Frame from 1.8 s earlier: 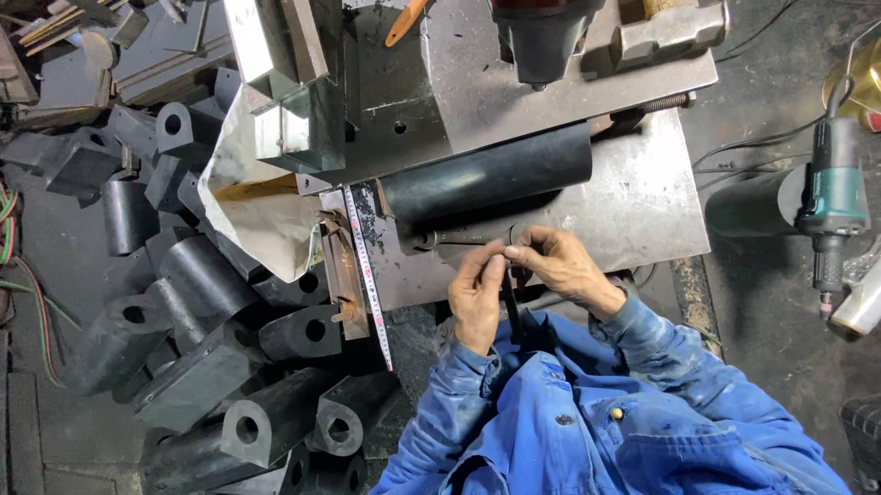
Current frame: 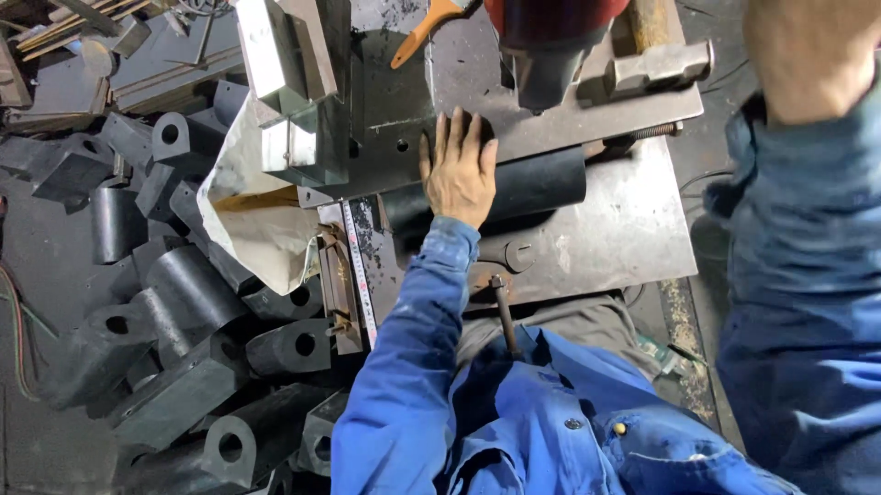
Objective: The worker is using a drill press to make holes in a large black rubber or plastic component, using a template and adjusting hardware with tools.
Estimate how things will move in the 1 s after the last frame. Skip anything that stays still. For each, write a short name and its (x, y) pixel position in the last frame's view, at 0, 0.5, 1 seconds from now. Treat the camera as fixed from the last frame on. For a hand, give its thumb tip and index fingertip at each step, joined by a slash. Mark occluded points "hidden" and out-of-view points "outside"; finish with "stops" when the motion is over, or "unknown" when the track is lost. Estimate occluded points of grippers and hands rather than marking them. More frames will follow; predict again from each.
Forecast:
left hand: (486, 147)/(473, 124) (486, 133)/(474, 104) (481, 140)/(471, 112)

